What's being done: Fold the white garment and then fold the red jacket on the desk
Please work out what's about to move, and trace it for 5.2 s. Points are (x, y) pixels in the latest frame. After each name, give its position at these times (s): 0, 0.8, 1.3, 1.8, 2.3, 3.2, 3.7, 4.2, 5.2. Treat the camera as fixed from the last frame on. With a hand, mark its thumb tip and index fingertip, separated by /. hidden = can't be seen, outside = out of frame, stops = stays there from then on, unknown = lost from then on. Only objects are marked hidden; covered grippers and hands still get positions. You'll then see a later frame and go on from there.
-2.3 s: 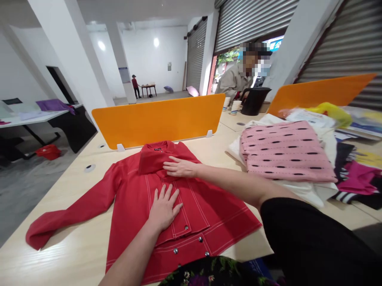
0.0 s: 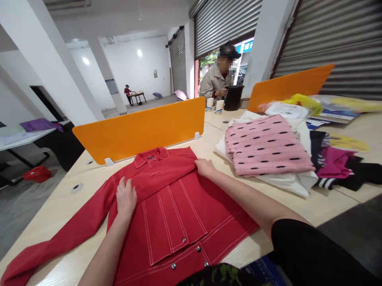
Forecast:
left hand: (135, 186)/(133, 178) (147, 195)/(142, 187) (51, 246)/(52, 262) (44, 180)/(54, 180) (127, 190)/(124, 183) (130, 185)/(128, 176) (132, 187)/(131, 180) (132, 186)/(127, 178) (146, 223)/(144, 207)
right hand: (199, 163)/(196, 164) (183, 168)/(183, 162) (165, 197)/(161, 187) (165, 194)/(161, 183) (179, 166)/(177, 164) (180, 168)/(179, 159) (181, 172)/(181, 165) (187, 164)/(190, 153) (196, 193)/(192, 183)

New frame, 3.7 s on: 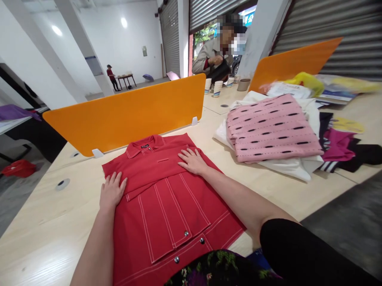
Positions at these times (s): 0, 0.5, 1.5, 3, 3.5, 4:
red jacket: (162, 195) (164, 195) (163, 196) (163, 209) (171, 239) (157, 189)
left hand: (125, 181)/(123, 173) (125, 181)/(119, 172) (143, 219)/(140, 202) outside/(102, 272) unknown
right hand: (178, 162)/(178, 155) (184, 153)/(187, 141) (195, 184)/(190, 173) (261, 216)/(235, 190) (289, 227)/(260, 201) (202, 146)/(201, 148)

